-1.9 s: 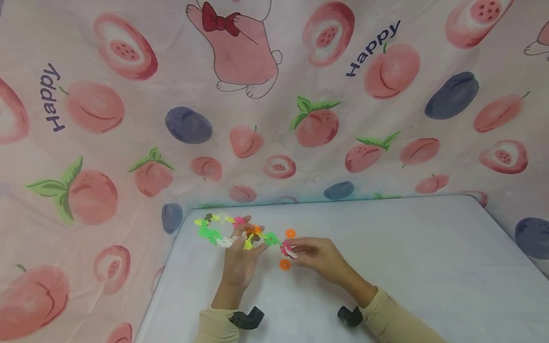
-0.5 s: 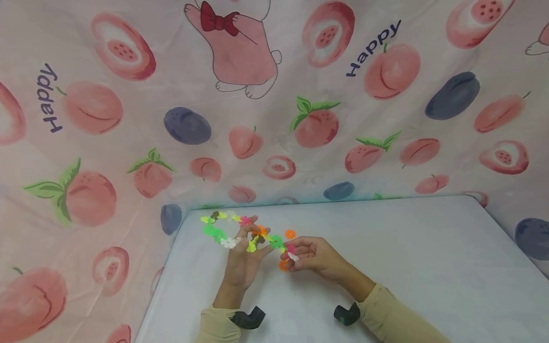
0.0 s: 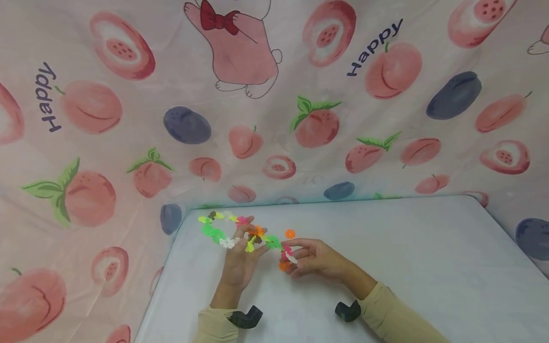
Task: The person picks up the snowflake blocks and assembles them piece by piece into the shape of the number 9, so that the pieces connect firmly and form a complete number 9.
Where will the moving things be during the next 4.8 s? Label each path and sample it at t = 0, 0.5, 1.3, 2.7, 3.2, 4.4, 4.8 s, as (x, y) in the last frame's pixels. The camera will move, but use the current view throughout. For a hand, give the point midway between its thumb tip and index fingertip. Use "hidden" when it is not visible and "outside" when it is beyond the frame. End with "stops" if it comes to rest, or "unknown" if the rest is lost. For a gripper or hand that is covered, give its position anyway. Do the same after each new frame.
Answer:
multicolored snowflake block assembly: (256, 235) (249, 236) (249, 237) (245, 237) stops
orange snowflake block: (290, 233) (290, 233) (291, 235) (299, 248) (296, 257) (290, 256) (291, 253)
left hand: (255, 232) (249, 233) (249, 234) (247, 232) (246, 231) (246, 230) (242, 228)
right hand: (288, 253) (296, 243) (292, 234) (302, 248) (298, 255) (291, 252) (286, 244)

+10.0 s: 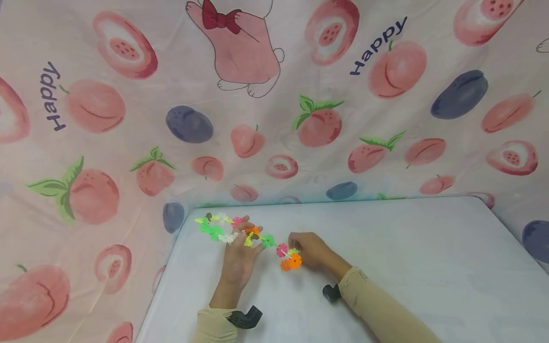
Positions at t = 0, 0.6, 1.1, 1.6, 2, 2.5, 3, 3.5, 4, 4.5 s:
orange snowflake block: (295, 261) (291, 255) (289, 251) (289, 249) (290, 249) stops

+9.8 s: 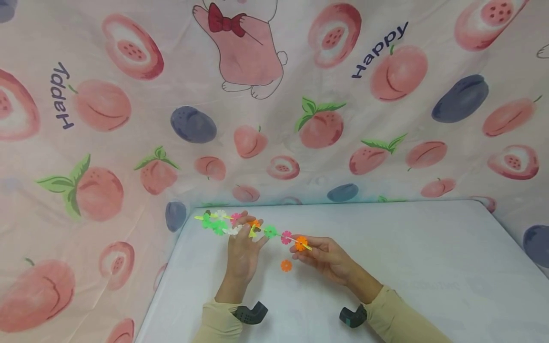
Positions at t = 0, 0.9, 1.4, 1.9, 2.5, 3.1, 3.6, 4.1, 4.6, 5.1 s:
multicolored snowflake block assembly: (256, 228) (249, 228) (247, 228) (247, 228) (245, 228) stops
orange snowflake block: (302, 243) (295, 243) (294, 244) (294, 245) (292, 245) (284, 239) stops
yellow snowflake block: (308, 247) (306, 249) (304, 249) (304, 249) (301, 249) (294, 239) stops
orange snowflake block: (287, 266) (287, 266) (287, 266) (286, 266) (293, 262) (307, 246) (305, 242) stops
left hand: (253, 221) (247, 220) (245, 221) (246, 222) (244, 222) (234, 221) (233, 221) (234, 221) (237, 220) (239, 219)
right hand: (300, 242) (302, 236) (288, 258) (288, 266) (295, 260) (306, 246) (305, 240) stops

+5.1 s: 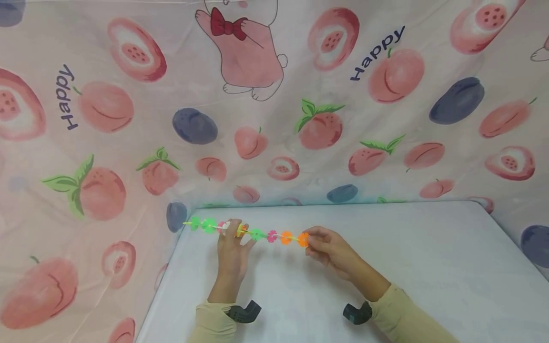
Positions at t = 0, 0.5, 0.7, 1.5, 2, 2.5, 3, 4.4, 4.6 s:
multicolored snowflake block assembly: (243, 230) (246, 230) (247, 229) (250, 230) (249, 230) (252, 229) (262, 228) (306, 253) (312, 262)
orange snowflake block: (287, 238) (291, 241) (292, 241) (294, 240) (294, 239) (296, 246) (304, 258) (312, 318) (315, 331)
yellow snowflake block: (296, 238) (300, 243) (300, 244) (301, 242) (300, 238) (304, 249) (312, 266) (311, 332) (309, 333)
orange snowflake block: (304, 239) (308, 244) (308, 246) (309, 244) (309, 241) (314, 253) (320, 274) hidden hidden
left hand: (239, 219) (243, 218) (245, 218) (246, 220) (246, 220) (249, 217) (259, 218) (296, 229) (307, 236)
right hand: (306, 237) (302, 235) (299, 240) (300, 242) (300, 239) (304, 244) (315, 237) (321, 217) (321, 216)

